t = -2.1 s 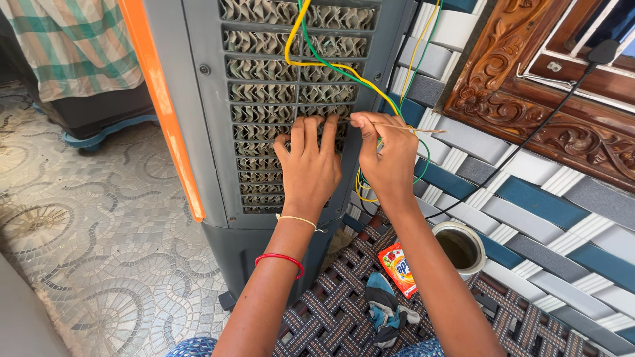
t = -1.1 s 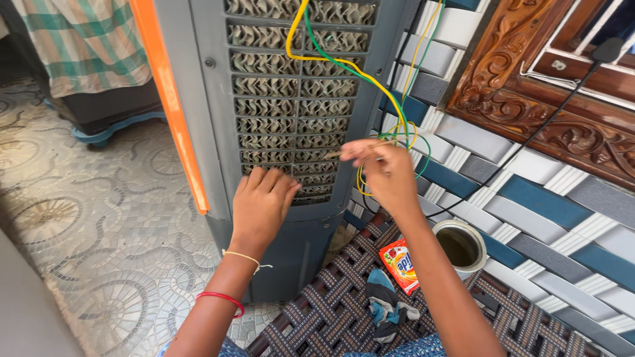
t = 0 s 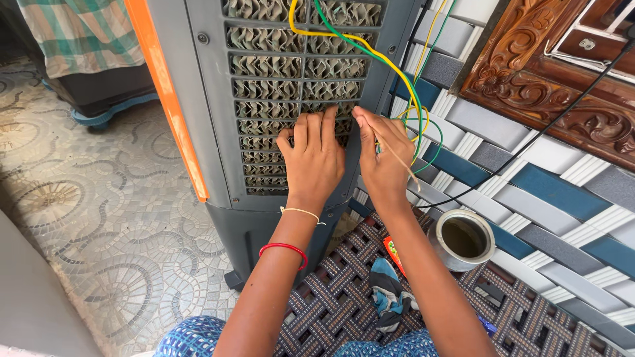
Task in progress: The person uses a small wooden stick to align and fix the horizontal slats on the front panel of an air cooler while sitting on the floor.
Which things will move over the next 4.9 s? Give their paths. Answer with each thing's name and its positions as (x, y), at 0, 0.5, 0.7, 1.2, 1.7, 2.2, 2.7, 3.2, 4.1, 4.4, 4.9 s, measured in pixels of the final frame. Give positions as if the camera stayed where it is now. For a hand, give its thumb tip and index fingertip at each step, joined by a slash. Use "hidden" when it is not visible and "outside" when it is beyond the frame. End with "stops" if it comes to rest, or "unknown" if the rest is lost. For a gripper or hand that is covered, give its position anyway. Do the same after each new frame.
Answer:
thin wooden stick: (389, 149) (397, 142) (396, 145) (389, 118) (406, 109) (391, 118) (396, 143) (384, 150) (347, 179) (346, 197) (356, 172)
left hand: (334, 142)/(330, 107) (333, 146)/(331, 108) (333, 145)/(332, 108) (333, 147)/(330, 110) (332, 147)/(332, 109) (332, 148)/(331, 110) (333, 147)/(330, 112) (333, 145)/(332, 113) (292, 166)/(279, 166) (252, 183)/(246, 181) (227, 155)/(219, 156)
right hand: (360, 121)/(357, 110) (364, 117)/(361, 109) (359, 121)/(355, 116) (371, 111)/(360, 106) (368, 104)/(364, 101) (354, 112)/(357, 108) (375, 119)/(360, 119) (375, 131)/(359, 124) (327, 165)/(313, 165) (308, 185)/(303, 177) (325, 170)/(326, 158)

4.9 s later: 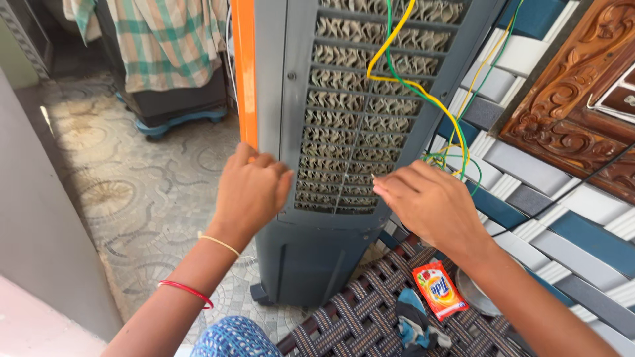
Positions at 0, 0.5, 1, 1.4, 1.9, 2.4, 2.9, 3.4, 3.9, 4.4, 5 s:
thin wooden stick: (407, 200) (412, 89) (373, 92) (429, 67) (429, 26) (434, 40) (450, 30) (388, 79) (384, 79) (384, 74) (398, 93)
left hand: (290, 172)/(281, 172) (312, 39)/outside (313, 62)/(319, 22) (313, 65)/(317, 37) (314, 64)/(317, 45) (313, 81)/(319, 44) (312, 78)/(319, 41) (311, 77)/(315, 40) (314, 76)/(316, 39) stops
right hand: (378, 195)/(380, 185) (353, 80)/(330, 81) (326, 44)/(329, 33) (389, 38)/(369, 42) (366, 25)/(354, 30) (352, 33)/(353, 42) (365, 45)/(360, 53) (336, 57)/(335, 60) (330, 57)/(331, 57) (336, 59)/(334, 60) (343, 58)/(340, 58)

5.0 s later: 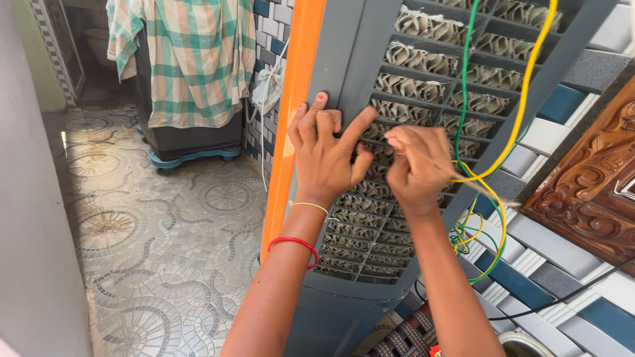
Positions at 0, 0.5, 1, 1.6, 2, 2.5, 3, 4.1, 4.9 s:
thin wooden stick: (449, 172) (452, 156) (435, 161) (471, 148) (436, 172) (418, 181) (413, 184) (477, 147) (447, 155)
left hand: (361, 142)/(371, 110) (362, 142)/(371, 108) (362, 141)/(372, 109) (361, 142)/(371, 110) (362, 142)/(371, 110) (364, 141)/(372, 110) (358, 164)/(369, 134) (364, 153)/(369, 145) (371, 156)/(367, 134)

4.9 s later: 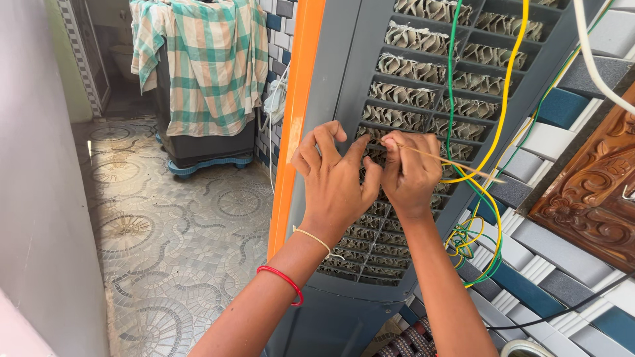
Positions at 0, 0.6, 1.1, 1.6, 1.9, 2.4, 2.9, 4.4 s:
thin wooden stick: (440, 160) (426, 168) (447, 161) (440, 151) (451, 153) (470, 156) (420, 177) (413, 201)
left hand: (368, 161)/(364, 140) (369, 161)/(366, 140) (363, 162)/(362, 139) (371, 162)/(362, 140) (365, 155)/(363, 142) (324, 147)/(316, 140) (356, 161)/(352, 143) (323, 169)/(307, 166)
right hand: (389, 137)/(389, 138) (381, 140)/(381, 139) (390, 137)/(390, 139) (383, 140)/(384, 143) (391, 140)/(390, 148) (402, 139)/(397, 143) (380, 143)/(376, 140) (382, 175)/(378, 168)

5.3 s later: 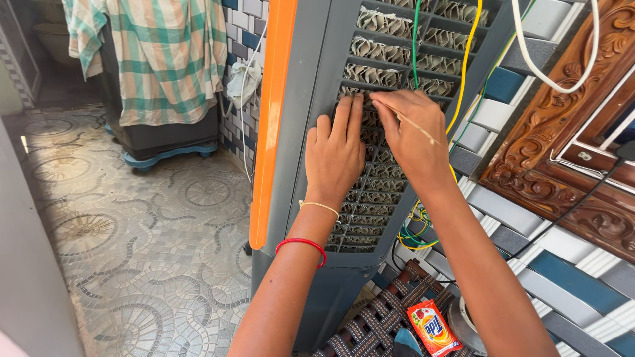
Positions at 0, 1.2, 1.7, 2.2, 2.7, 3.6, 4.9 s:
thin wooden stick: (405, 119) (420, 85) (449, 54) (426, 59) (445, 55) (405, 51) (407, 10)
left hand: (355, 139)/(356, 95) (363, 136)/(358, 77) (365, 134)/(350, 80) (366, 135)/(347, 80) (368, 137)/(361, 83) stops
right hand: (376, 105)/(374, 95) (388, 81)/(382, 75) (393, 63)/(388, 57) (378, 66)/(373, 64) (394, 46)/(389, 42) (372, 42)/(365, 34) (377, 26)/(372, 30)

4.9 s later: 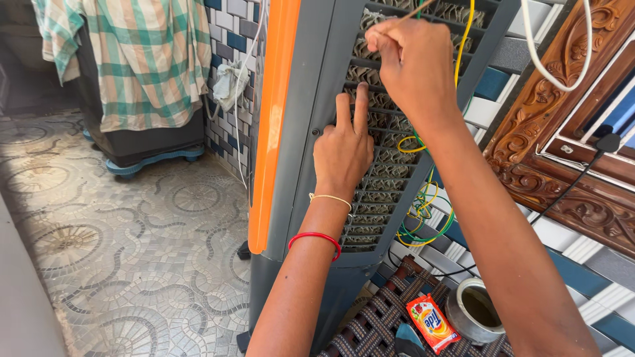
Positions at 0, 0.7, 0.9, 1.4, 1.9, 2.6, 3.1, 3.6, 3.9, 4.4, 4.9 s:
thin wooden stick: (407, 17) (419, 26) (445, 86) (504, 207) (516, 173) (475, 113) (459, 115) (474, 128) (469, 127) (465, 124) (512, 78)
yellow and green wires: (411, 145) (411, 145) (411, 145) (411, 145) (455, 144) (392, 141) (398, 139) stops
left hand: (362, 135)/(360, 85) (361, 136)/(358, 88) (360, 136)/(355, 98) (369, 136)/(364, 101) (427, 129)/(441, 102) (363, 112)/(379, 79) (368, 112)/(378, 78) (370, 113)/(380, 77) stops
right hand: (378, 32)/(372, 36) (385, 34)/(376, 37) (390, 90)/(381, 102) (469, 182)/(467, 171) (482, 145)/(478, 136) (426, 102)/(421, 96) (421, 98)/(413, 100) (422, 100)/(413, 101) (421, 101)/(413, 102) (419, 101)/(409, 105) (446, 64)/(435, 70)

